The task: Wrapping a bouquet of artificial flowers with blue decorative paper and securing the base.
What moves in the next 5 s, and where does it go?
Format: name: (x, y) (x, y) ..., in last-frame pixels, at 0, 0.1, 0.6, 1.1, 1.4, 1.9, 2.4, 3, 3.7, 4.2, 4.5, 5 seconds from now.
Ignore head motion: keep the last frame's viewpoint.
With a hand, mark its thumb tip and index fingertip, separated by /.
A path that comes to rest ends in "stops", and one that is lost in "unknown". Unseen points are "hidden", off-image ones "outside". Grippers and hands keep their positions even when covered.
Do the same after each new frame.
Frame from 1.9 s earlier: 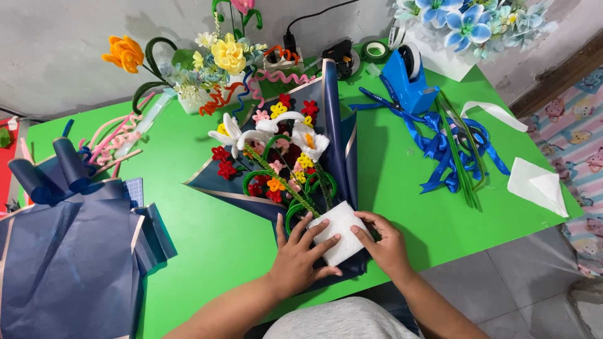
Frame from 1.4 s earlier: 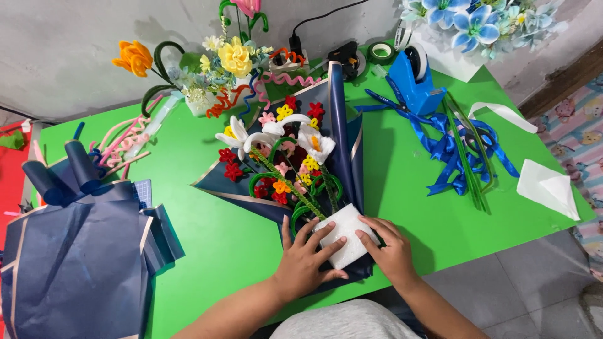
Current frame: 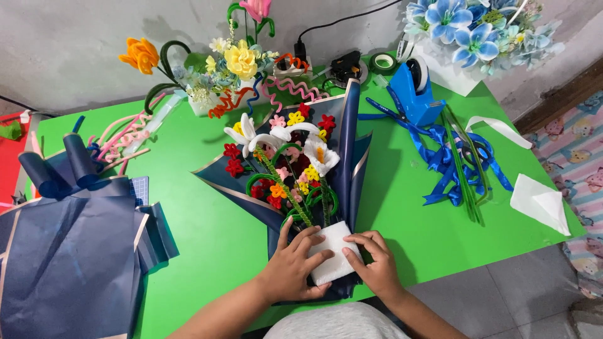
left hand: (331, 285)/(330, 254) (330, 284)/(328, 253) (330, 283)/(335, 250) (308, 275)/(330, 249) (294, 248)/(322, 250) (293, 258)/(304, 252) (342, 232)/(351, 223) (342, 236)/(354, 226) (341, 237)/(355, 227) (337, 233)/(349, 230) (335, 228)/(347, 224) (339, 235)/(352, 230)
right hand: (346, 250)/(345, 239) (345, 250)/(344, 239) (346, 252)/(349, 226) (347, 252)/(345, 236) (346, 251)/(344, 238) (347, 251)/(344, 241) (348, 252)/(349, 242) (349, 252)/(353, 241) (349, 252)/(353, 241) (356, 224)/(368, 199) (352, 213)/(365, 184) (360, 203)/(375, 175)

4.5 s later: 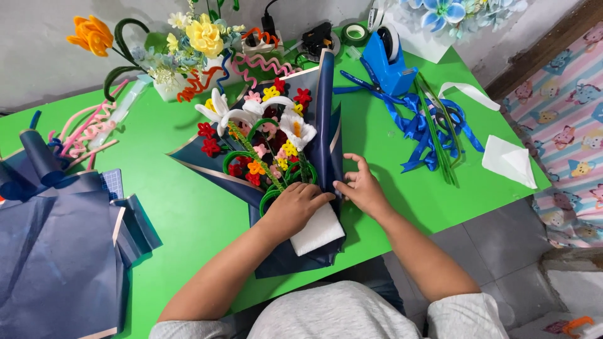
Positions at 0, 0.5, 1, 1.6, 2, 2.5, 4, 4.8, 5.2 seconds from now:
artificial flower bouquet with white foam base and navy wrapping paper: (279, 160) (283, 163) (283, 160) (285, 155) (287, 155) (286, 156) (292, 156) stops
left hand: (319, 202)/(330, 196) (323, 208)/(335, 201) (327, 205)/(335, 200) (334, 195)/(336, 187) (332, 193)/(341, 186) (329, 194)/(341, 186) (337, 191)/(345, 186) (336, 196)/(348, 189) (334, 193)/(343, 194)
right hand: (334, 185)/(345, 156) (342, 176)/(355, 147) (340, 195)/(349, 168) (343, 198)/(346, 175) (344, 204)/(351, 173) (345, 200)/(349, 175) (345, 213)/(353, 185) (345, 218)/(348, 195) (377, 174)/(376, 168)

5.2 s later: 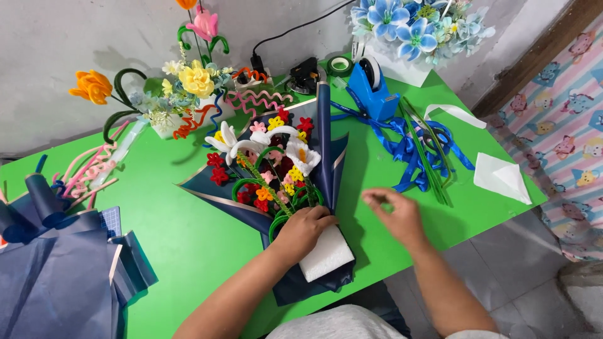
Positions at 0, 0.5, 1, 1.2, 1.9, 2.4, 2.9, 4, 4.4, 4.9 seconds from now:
piece of clear tape: hidden hidden hidden (395, 96) (394, 104) (358, 180) (332, 225) (334, 221) hidden hidden
right hand: (367, 200)/(365, 194) (392, 76)/(392, 90) (392, 78)/(391, 88) (398, 89)/(399, 101) (391, 106)/(398, 113) (360, 179)/(358, 182) (330, 229)/(340, 231) (335, 224)/(345, 223) (334, 225)/(344, 221) (331, 226)/(339, 223)

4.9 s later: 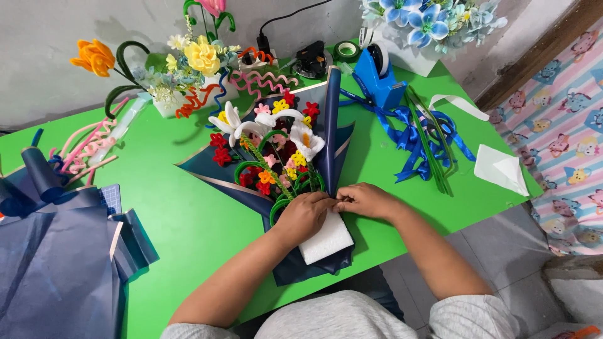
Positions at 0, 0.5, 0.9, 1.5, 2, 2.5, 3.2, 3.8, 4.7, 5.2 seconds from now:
left hand: (327, 206)/(335, 202) (328, 206)/(333, 204) (327, 206)/(335, 204) (327, 205)/(332, 204) (321, 204)/(326, 200) (296, 203)/(302, 197) (272, 256)/(263, 234) (271, 239)/(257, 218) (268, 240)/(260, 229) (249, 259)/(269, 237)
right hand: (334, 210)/(342, 208) (339, 206)/(341, 209) (340, 207)/(344, 206) (343, 210)/(339, 198) (334, 211)/(337, 203) (328, 211)/(333, 207) (332, 218)/(340, 204) (335, 218)/(339, 207) (289, 260)/(280, 239) (292, 256)/(286, 237)

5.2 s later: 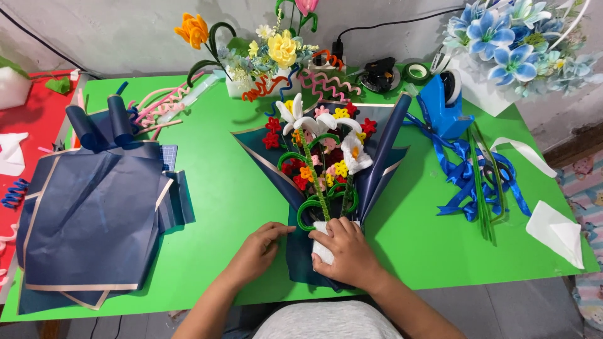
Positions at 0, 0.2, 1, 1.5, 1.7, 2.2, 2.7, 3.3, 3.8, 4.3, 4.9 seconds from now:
left hand: (272, 246)/(296, 231) (281, 243)/(293, 240) (300, 237)/(291, 224) (306, 251)/(302, 233) (308, 258)/(302, 232) (308, 268)/(309, 235) (313, 271)/(308, 241) (321, 282)/(304, 231) (293, 238)/(309, 232) (296, 235)/(309, 232) (304, 237)/(315, 234)

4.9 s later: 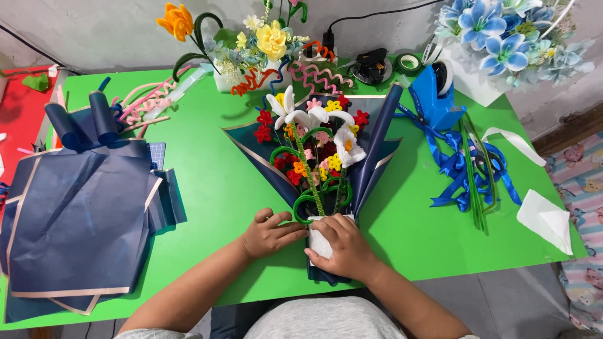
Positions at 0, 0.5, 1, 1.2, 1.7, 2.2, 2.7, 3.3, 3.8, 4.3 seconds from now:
piece of clear tape: hidden hidden hidden hidden hidden (453, 112) (461, 118) (308, 219) (301, 220) hidden
left hand: (296, 234)/(307, 230) (305, 229)/(309, 228) (301, 231)/(311, 228) (300, 230)/(311, 228) (302, 228)/(311, 227) (304, 227)/(310, 226) (302, 228)/(308, 226) (296, 228)/(304, 227) (308, 229)/(302, 220) (306, 227)/(293, 220)
right hand: (307, 250)/(313, 227) (311, 249)/(319, 235) (352, 225)/(351, 216) (455, 111)/(455, 113) (446, 90)/(443, 102) (460, 104)/(458, 114) (460, 118)/(460, 125) (316, 218)/(307, 218) (307, 232)/(297, 201) (302, 237)/(289, 197)

